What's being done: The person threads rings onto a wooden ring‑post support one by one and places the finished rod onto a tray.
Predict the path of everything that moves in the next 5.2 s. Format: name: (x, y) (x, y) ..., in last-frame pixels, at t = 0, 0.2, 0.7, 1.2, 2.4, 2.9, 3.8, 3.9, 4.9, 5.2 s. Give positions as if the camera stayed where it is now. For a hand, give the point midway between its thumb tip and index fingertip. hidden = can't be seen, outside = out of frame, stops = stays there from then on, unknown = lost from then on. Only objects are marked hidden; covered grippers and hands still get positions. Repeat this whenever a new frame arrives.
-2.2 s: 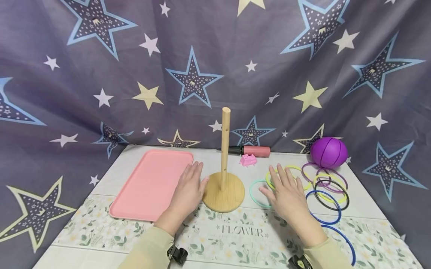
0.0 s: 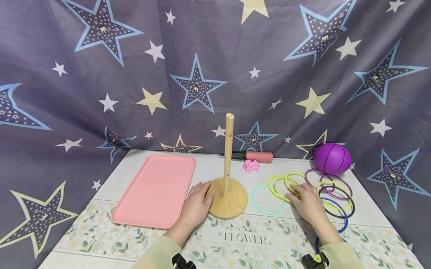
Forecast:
bright yellow plastic ring: (298, 185) (297, 186) (295, 186) (294, 186) (282, 170) (280, 158) (271, 123) (266, 121) (236, 127) (234, 133)
right hand: (283, 189) (283, 190) (284, 191) (285, 188) (291, 170) (292, 159) (284, 125) (280, 122) (250, 126) (247, 132)

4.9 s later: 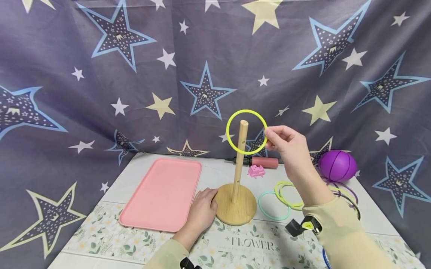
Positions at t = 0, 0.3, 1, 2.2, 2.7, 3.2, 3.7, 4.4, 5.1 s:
bright yellow plastic ring: (246, 132) (244, 137) (240, 155) (237, 180) (236, 186) (236, 194) (235, 199) stops
right hand: (259, 131) (257, 137) (251, 154) (247, 177) (245, 183) (245, 188) (244, 192) stops

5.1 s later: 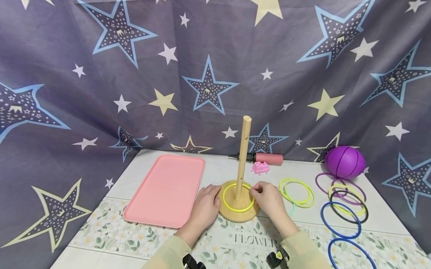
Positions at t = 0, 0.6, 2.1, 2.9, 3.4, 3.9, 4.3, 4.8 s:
pale yellow plastic ring: (299, 194) (299, 194) (299, 194) (297, 192) (296, 191) (299, 184) (303, 177) (298, 171)
right hand: (248, 191) (248, 191) (280, 183) (281, 192) (281, 194) (288, 184) (298, 176) (303, 171)

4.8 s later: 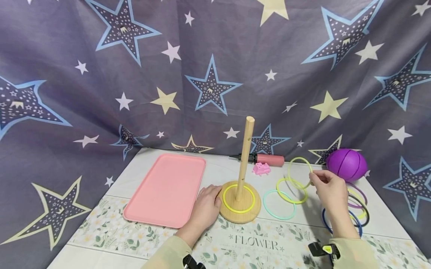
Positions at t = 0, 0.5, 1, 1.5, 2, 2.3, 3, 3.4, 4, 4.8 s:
pale yellow plastic ring: (300, 173) (294, 167) (290, 162) (288, 148) (288, 131) (285, 125) (262, 124) (251, 134) (244, 152) (243, 168)
right hand: (305, 173) (303, 168) (299, 165) (298, 153) (298, 137) (295, 131) (274, 129) (264, 137) (255, 155) (254, 171)

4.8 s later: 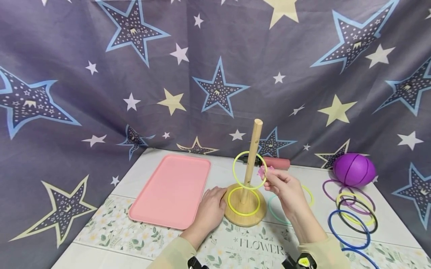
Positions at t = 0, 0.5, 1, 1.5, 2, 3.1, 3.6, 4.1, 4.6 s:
pale yellow plastic ring: (250, 170) (249, 182) (246, 193) (245, 196) stops
right hand: (260, 173) (259, 183) (257, 191) (256, 194) stops

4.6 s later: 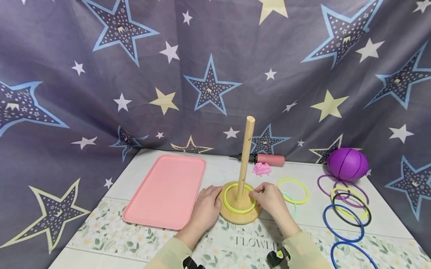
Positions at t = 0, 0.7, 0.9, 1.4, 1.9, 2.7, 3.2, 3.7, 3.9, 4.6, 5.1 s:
yellow plastic ring: (293, 191) (293, 191) (293, 191) (293, 191) (293, 191) (293, 191) (293, 190) (293, 190) (293, 191) (296, 189) (297, 182)
right hand: (249, 194) (266, 181) (273, 181) (282, 183) (286, 186) (302, 187) (301, 190) (302, 192) (303, 193) (303, 192) (304, 182)

